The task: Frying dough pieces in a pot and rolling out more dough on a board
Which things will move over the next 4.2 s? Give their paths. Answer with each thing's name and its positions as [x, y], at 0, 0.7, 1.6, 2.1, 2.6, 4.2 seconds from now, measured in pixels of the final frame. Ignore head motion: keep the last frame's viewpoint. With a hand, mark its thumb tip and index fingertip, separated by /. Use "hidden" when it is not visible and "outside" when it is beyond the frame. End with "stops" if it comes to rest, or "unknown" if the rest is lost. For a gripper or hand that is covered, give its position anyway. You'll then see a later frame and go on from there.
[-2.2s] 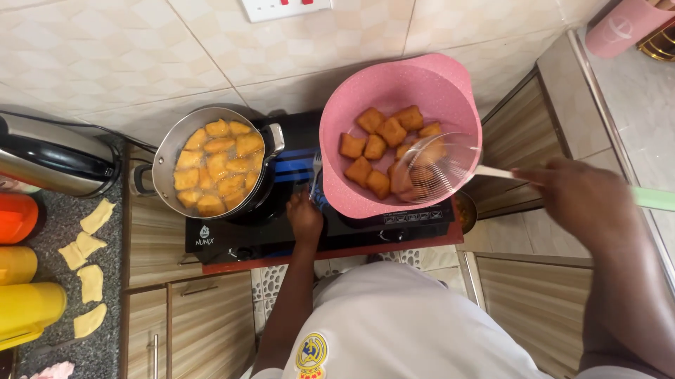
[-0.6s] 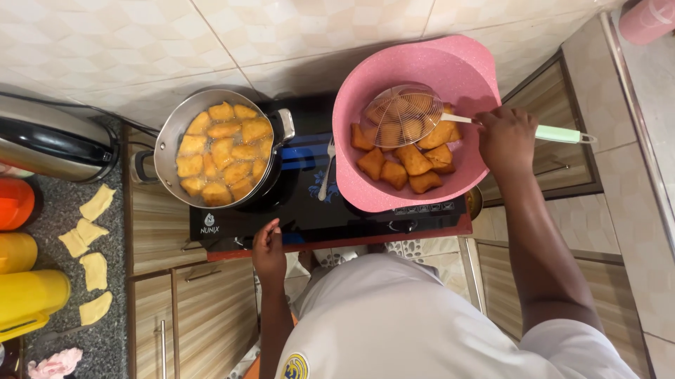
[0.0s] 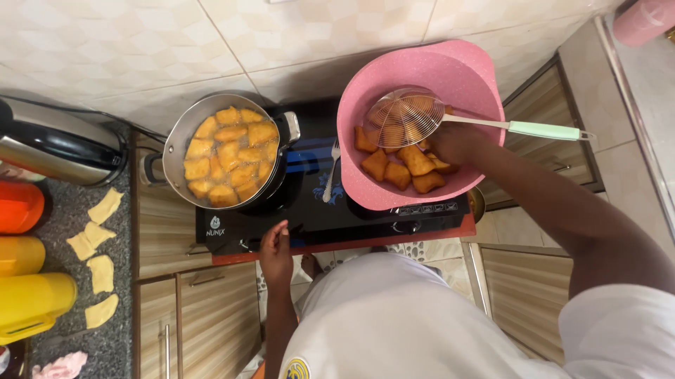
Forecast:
golden fried dough piece: [439, 159] [421, 152] [429, 181] [430, 193] [424, 196] [399, 179]
left hand: [283, 229]/[284, 220] [294, 232]/[295, 224] [429, 188]/[428, 173] [431, 205]/[427, 171] [413, 199]/[415, 175] [384, 186]/[390, 164]
right hand: [432, 148]/[435, 142] [421, 155]/[421, 142] [449, 198]/[451, 184] [445, 206]/[450, 185] [444, 208]/[445, 188] outside

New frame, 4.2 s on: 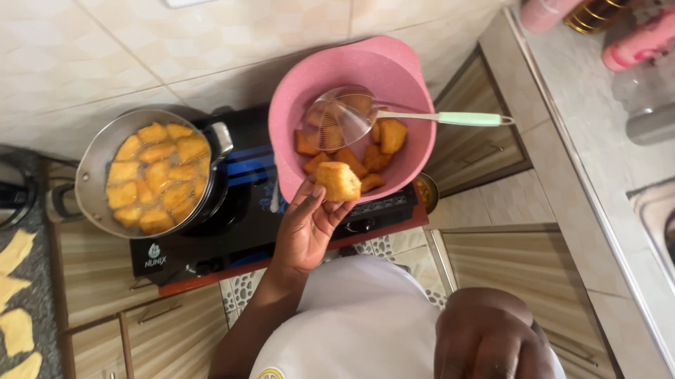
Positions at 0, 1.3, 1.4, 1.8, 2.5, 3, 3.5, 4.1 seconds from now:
metal fork: [275, 195] [275, 195] [275, 195] [275, 195] [275, 195] [275, 195] [275, 195] [262, 187]
golden fried dough piece: [337, 181] [540, 138] [579, 116] [575, 82] [584, 83] hidden hidden hidden
small torn morsel of fried dough: hidden hidden hidden hidden [571, 151] [304, 246] [190, 284] [57, 296]
left hand: [322, 190]/[328, 166] [319, 207]/[325, 186] [294, 211]/[297, 191] [175, 273]/[181, 258] [226, 240]/[227, 223] [300, 244]/[314, 234] [190, 292]/[190, 267] [42, 306]/[57, 291]
right hand: [501, 368]/[512, 363] [546, 145]/[542, 128] [592, 118]/[587, 107] [582, 66]/[579, 85] [573, 152]/[580, 148] [304, 258]/[285, 236] [220, 271]/[212, 253] [263, 222]/[272, 206]

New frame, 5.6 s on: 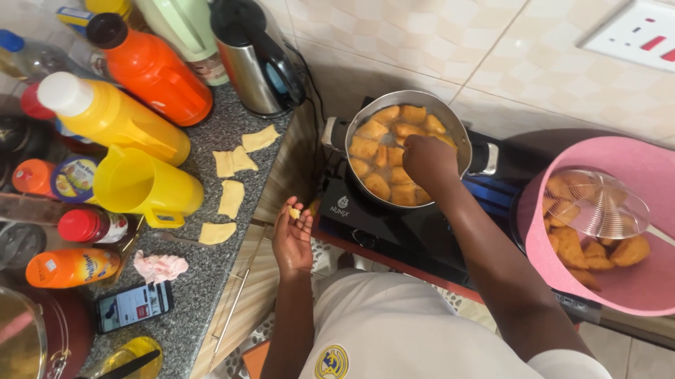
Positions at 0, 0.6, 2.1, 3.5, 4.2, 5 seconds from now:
metal fork: [401, 144] [393, 152] [371, 153] hidden [402, 118] hidden
small torn morsel of fried dough: [294, 213] [283, 223] [291, 224] [285, 225] [284, 226] [282, 230]
left hand: [284, 210]/[291, 200] [271, 221]/[278, 210] [281, 220]/[287, 208] [275, 225]/[281, 212] stops
right hand: [406, 152]/[409, 156] [406, 150]/[413, 152] [385, 153]/[388, 158] [416, 139]/[420, 143] [414, 121]/[413, 124] [410, 132]/[416, 133]

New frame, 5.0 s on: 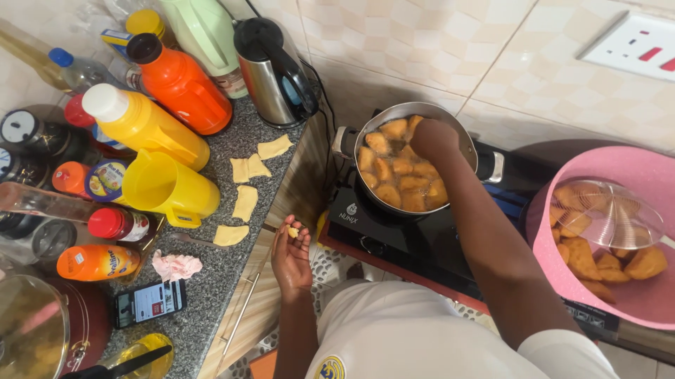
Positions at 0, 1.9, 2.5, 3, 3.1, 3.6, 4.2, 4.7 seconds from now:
metal fork: hidden hidden [417, 169] [406, 140] [395, 137] [407, 160] [432, 183] [446, 170]
left hand: [283, 228]/[290, 217] outside [332, 139]/[326, 130] [332, 142]/[332, 135] [332, 144]/[332, 137] [333, 145]/[332, 135] [338, 143]/[333, 133] [329, 136]/[325, 131]
right hand: [420, 141]/[425, 142] [445, 135]/[445, 136] [436, 175]/[432, 173] [421, 153]/[412, 145] [411, 145]/[398, 139] [428, 166]/[417, 165] [453, 189]/[449, 188] [471, 168]/[473, 172]

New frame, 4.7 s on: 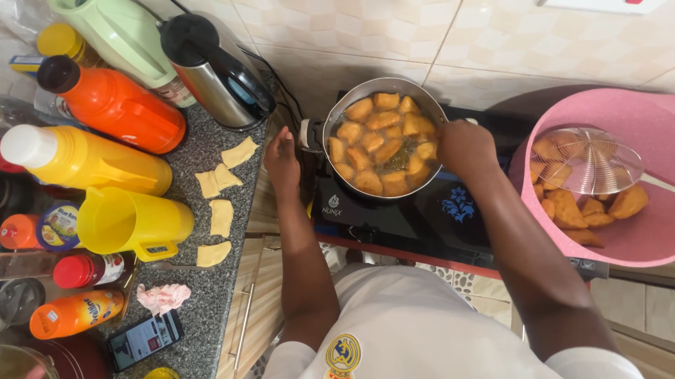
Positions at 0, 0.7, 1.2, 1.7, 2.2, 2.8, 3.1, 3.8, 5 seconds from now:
metal fork: [420, 144] [428, 144] [427, 147] [430, 152] [433, 145] [429, 143] [428, 139] [441, 138] [432, 138]
right hand: [445, 139]/[447, 142] [455, 150]/[454, 156] [455, 148]/[455, 151] [452, 150]/[452, 153] [450, 135]/[453, 142] [440, 115]/[449, 119] [443, 122]/[451, 123] [456, 139]/[455, 139] [446, 139]/[448, 140]

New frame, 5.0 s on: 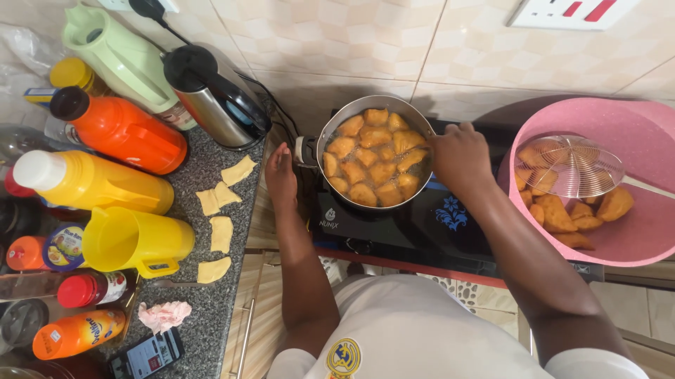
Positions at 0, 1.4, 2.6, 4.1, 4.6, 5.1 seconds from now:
metal fork: [422, 147] [392, 150] [390, 133] [403, 115] [404, 126] [403, 134]
right hand: [434, 148]/[437, 149] [406, 149]/[411, 150] [401, 133]/[404, 137] [410, 121]/[419, 123] [416, 127]/[421, 133] [408, 134]/[415, 137]

